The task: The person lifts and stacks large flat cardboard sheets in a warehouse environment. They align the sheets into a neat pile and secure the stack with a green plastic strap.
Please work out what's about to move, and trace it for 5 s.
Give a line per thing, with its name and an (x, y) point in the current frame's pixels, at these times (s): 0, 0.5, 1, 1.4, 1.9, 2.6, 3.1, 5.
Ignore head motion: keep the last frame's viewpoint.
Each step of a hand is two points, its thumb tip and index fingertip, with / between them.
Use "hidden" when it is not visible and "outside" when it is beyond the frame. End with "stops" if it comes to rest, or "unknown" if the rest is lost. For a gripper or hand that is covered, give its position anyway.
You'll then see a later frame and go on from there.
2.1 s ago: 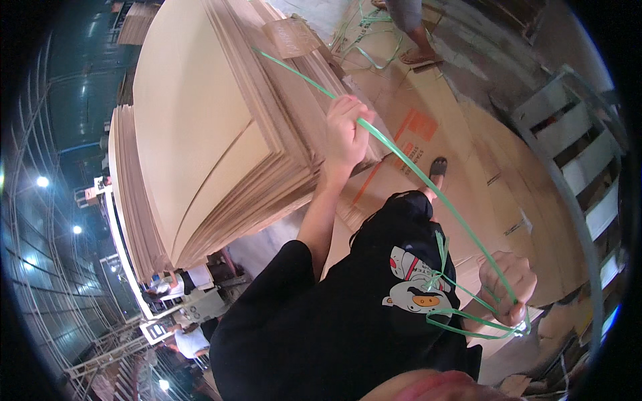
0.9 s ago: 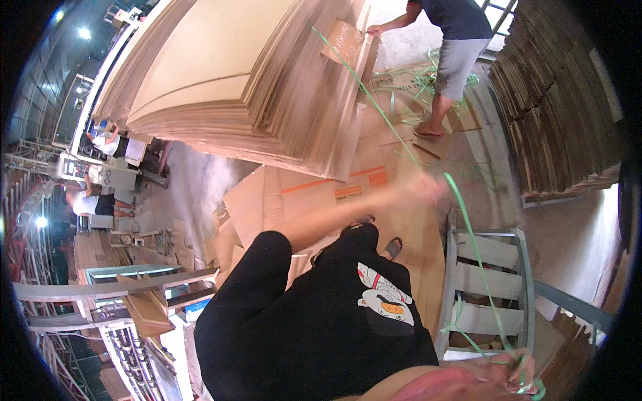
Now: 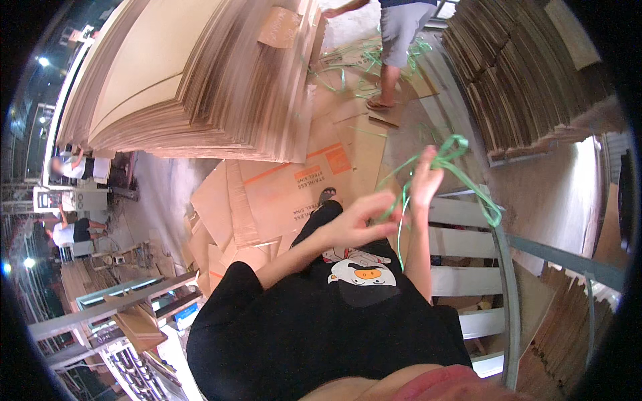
green plastic strap: (441, 165) (414, 171) (367, 172) hidden hidden hidden hidden hidden
left hand: (393, 234)/(398, 222) (275, 265)/(273, 271) (284, 288)/(290, 289) (283, 308)/(291, 308) (216, 287)/(224, 286) (170, 246)/(175, 245) (134, 195)/(138, 196) (128, 159)/(129, 153)
right hand: (426, 149)/(418, 162) (418, 170)/(425, 170) (359, 175)/(361, 179) (281, 199)/(288, 202) (220, 196)/(228, 198) (174, 175)/(180, 177) (176, 180)/(181, 181) (151, 185)/(153, 186)

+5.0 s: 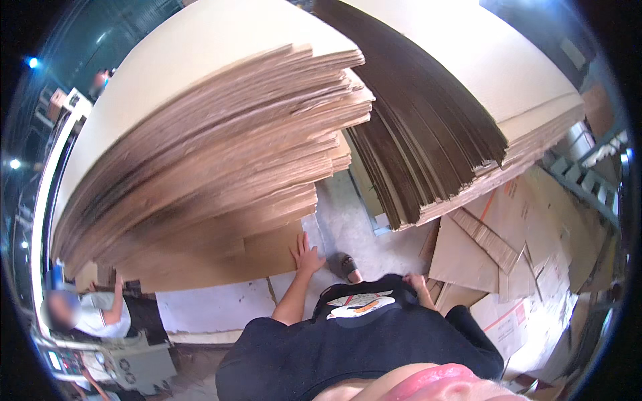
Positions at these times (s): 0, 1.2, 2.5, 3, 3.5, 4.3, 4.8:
left hand: (323, 259)/(315, 249) (311, 347)/(312, 349) (255, 304)/(268, 296) (294, 308)/(306, 307) (395, 248)/(396, 246) (504, 144)/(491, 109) (498, 136)/(467, 95)
right hand: (404, 275)/(402, 278) (441, 67)/(408, 57) (339, 60)/(327, 54) (325, 67)/(318, 63) (351, 117)/(350, 86) (490, 103)/(492, 92) (491, 104)/(492, 91)

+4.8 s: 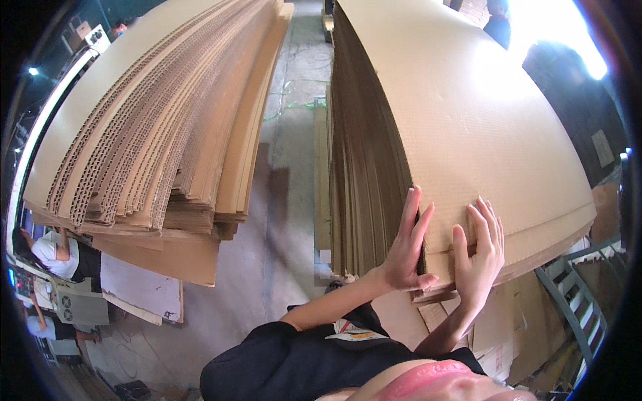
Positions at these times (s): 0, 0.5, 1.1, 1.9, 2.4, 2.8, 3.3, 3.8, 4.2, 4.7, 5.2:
left hand: (438, 284)/(430, 204) (441, 280)/(439, 209) (440, 275)/(442, 209) (445, 260)/(441, 216) (441, 248)/(439, 217) (430, 269)/(438, 214) (422, 255)/(420, 200) unknown
right hand: (461, 228)/(474, 208) (464, 233)/(474, 213) (470, 215)/(475, 200) (465, 220)/(470, 208) (467, 218)/(470, 205) (485, 237)/(486, 217) (506, 278)/(514, 250) (496, 271)/(514, 241) stops

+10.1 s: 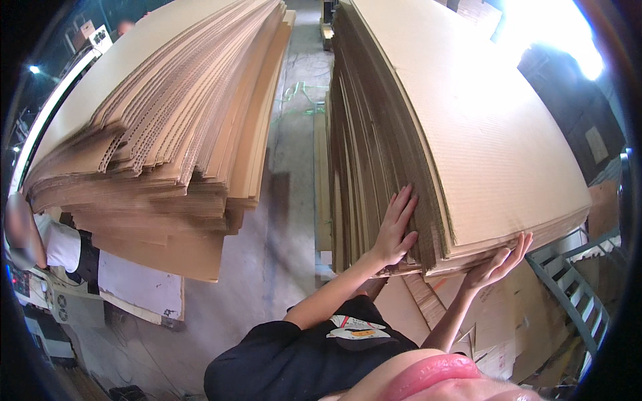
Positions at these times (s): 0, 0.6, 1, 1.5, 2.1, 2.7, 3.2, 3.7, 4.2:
right hand: (510, 251)/(524, 233) (512, 251)/(527, 233) (510, 252)/(525, 234) (505, 249)/(520, 233) (494, 253)/(513, 240) (490, 258)/(508, 249) (479, 268)/(497, 253) stops

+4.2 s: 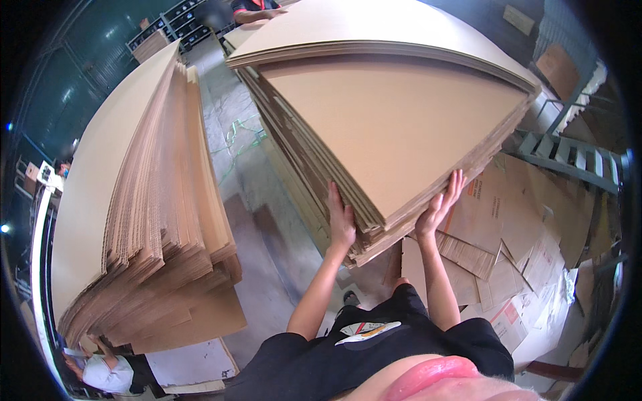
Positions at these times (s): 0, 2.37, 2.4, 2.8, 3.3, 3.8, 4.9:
bundle of large cardboard sheets: (376, 25) (376, 25) (376, 25) (352, 28) (358, 48) (361, 67) (368, 84)
left hand: (349, 206)/(332, 183) (318, 172)/(309, 155) (326, 166)/(319, 148) (348, 166)/(339, 151) (351, 162)/(342, 148) (316, 156)/(314, 149) (305, 166)/(315, 159)
right hand: (440, 195)/(456, 172) (515, 90)/(502, 87) (513, 74)/(500, 70) (462, 36)/(471, 53) (453, 49)/(465, 70) (478, 106)/(482, 116) (499, 84)/(493, 84)

